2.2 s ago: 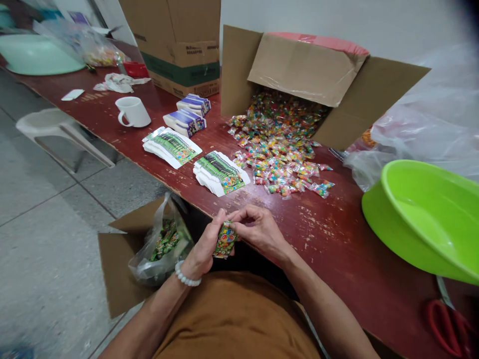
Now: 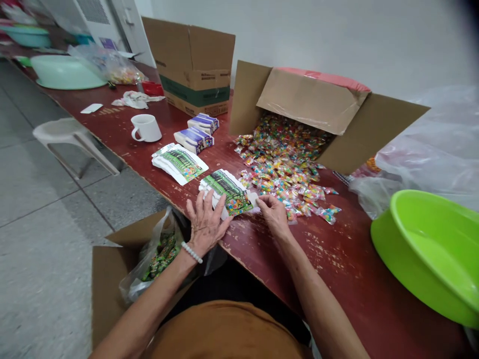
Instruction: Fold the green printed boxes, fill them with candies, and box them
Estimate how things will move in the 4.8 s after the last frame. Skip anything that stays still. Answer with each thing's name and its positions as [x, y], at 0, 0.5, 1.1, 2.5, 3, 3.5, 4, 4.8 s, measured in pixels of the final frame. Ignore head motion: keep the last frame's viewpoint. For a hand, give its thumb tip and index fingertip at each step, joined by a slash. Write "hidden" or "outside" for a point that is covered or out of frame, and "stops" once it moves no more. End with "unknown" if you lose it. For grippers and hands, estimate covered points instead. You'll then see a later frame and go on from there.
green printed candy box: [238, 203] [241, 205] [241, 221] [247, 250] [249, 244] [246, 258] [242, 266] [247, 268]
left hand: [230, 216]/[224, 197] [237, 217]/[228, 203] [246, 236]/[244, 231] [263, 257]/[260, 242] [255, 245]/[245, 226] [248, 246]/[245, 233] [251, 246]/[237, 230] [250, 238]/[260, 238]
right hand: [258, 199]/[256, 202] [260, 203]/[256, 202] [259, 210]/[255, 213] [253, 234]/[250, 232] [254, 233]/[263, 226] [257, 237]/[256, 238] [255, 243]/[253, 245] [257, 245]/[255, 250]

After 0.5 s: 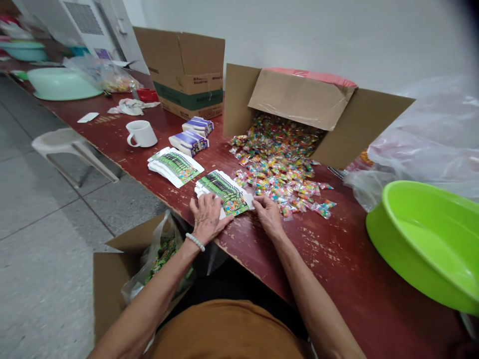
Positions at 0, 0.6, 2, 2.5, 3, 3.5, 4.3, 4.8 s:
green printed candy box: [235, 203] [233, 219] [238, 245] [241, 240] [238, 253] [234, 262] [238, 263] [241, 262]
left hand: [232, 215]/[222, 202] [237, 233]/[237, 228] [254, 252]/[252, 238] [246, 241]/[237, 223] [239, 241]/[237, 230] [242, 242]/[229, 228] [241, 234]/[253, 235] [247, 249]/[247, 240]
right hand: [253, 200]/[250, 200] [251, 207]/[247, 211] [243, 230]/[242, 229] [246, 229]/[255, 222] [247, 233]/[247, 234] [247, 239]/[245, 241] [247, 240]/[247, 246] [275, 211]/[276, 210]

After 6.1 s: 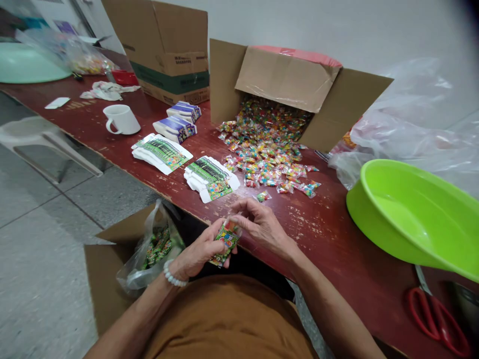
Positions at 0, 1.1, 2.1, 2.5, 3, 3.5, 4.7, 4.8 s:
green printed candy box: [225, 243] [222, 241] [151, 220] hidden hidden hidden hidden hidden
green printed candy box: [219, 187] [219, 187] [219, 187] [217, 187] [215, 188] [219, 187] [219, 229] [227, 218]
left hand: [231, 248]/[237, 231] [218, 208]/[240, 212] [162, 219]/[157, 212] [212, 195]/[205, 184] [208, 194]/[202, 191] [209, 191]/[204, 194] [237, 222]/[234, 221] [238, 219]/[233, 208]
right hand: [233, 216]/[232, 211] [225, 220]/[225, 226] [224, 208]/[229, 190] [226, 191]/[236, 179] [227, 190]/[236, 177] [232, 185]/[236, 176] [229, 213]/[227, 216] [235, 207]/[233, 211]

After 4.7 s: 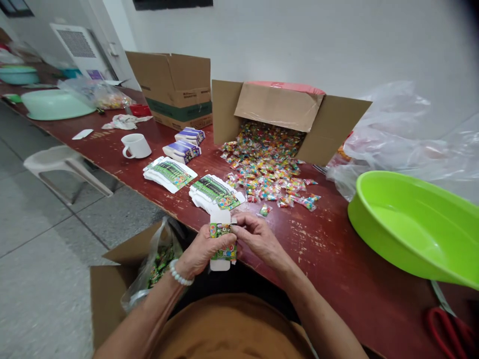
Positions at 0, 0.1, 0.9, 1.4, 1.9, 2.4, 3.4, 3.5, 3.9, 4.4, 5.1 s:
green printed candy box: [222, 242] [230, 232] [231, 249] [229, 248] [230, 245] [228, 254] [212, 254] [217, 253] [226, 251] [226, 255] [222, 258]
small clear candy packet: [264, 210] [264, 210] [264, 210] [264, 210] [264, 210] [264, 210] [252, 219] [234, 227] hidden hidden hidden
left hand: [239, 235]/[236, 235] [240, 232]/[236, 222] [235, 235]/[233, 233] [232, 224]/[240, 227] [234, 226]/[240, 220] [237, 234]/[238, 228] [219, 254]/[221, 241] [228, 253]/[229, 237] [236, 255]/[237, 235] [229, 228]/[240, 235] [227, 228]/[236, 222]
right hand: [231, 227]/[230, 229] [237, 221]/[235, 225] [237, 231]/[238, 222] [237, 228]/[240, 235] [236, 227]/[239, 230] [238, 234]/[234, 235] [249, 216]/[253, 216] [236, 225]/[241, 221] [229, 234]/[229, 236] unknown

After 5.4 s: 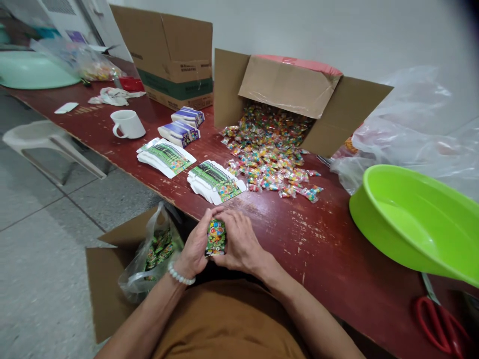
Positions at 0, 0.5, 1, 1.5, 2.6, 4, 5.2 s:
green printed candy box: [216, 237] [158, 228] hidden hidden hidden hidden hidden
green printed candy box: [228, 188] [228, 188] [226, 187] [237, 215] [222, 228] [248, 232] [235, 235]
left hand: [213, 209]/[223, 208] [171, 225]/[163, 217] [192, 208]/[187, 196] [233, 204]/[232, 215] [231, 238]/[233, 230] [244, 222]/[238, 209] [237, 209]/[250, 213]
right hand: [211, 259]/[212, 220] [231, 190]/[240, 179] [242, 186]/[246, 189] [256, 203]/[259, 203] [253, 214]/[256, 213] [249, 213]/[248, 209] [244, 216]/[242, 219]

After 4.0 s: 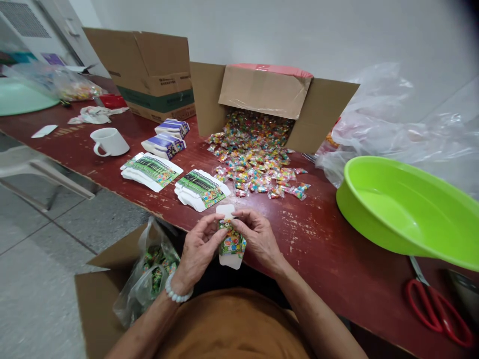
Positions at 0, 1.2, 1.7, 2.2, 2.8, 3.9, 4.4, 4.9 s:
green printed candy box: [232, 240] [220, 245] [219, 266] [217, 257] [216, 247] [211, 255] [211, 256] [141, 234]
small clear candy packet: hidden hidden hidden [293, 195] [224, 232] hidden hidden hidden
left hand: [229, 230]/[224, 218] [221, 218]/[237, 219] [223, 248]/[227, 246] unknown
right hand: [233, 221]/[233, 217] [229, 225]/[228, 227] [280, 193]/[278, 190] [284, 197]/[284, 198] [227, 235]/[226, 224] [215, 238]/[220, 242] [214, 279]/[209, 237] [229, 245]/[234, 214]

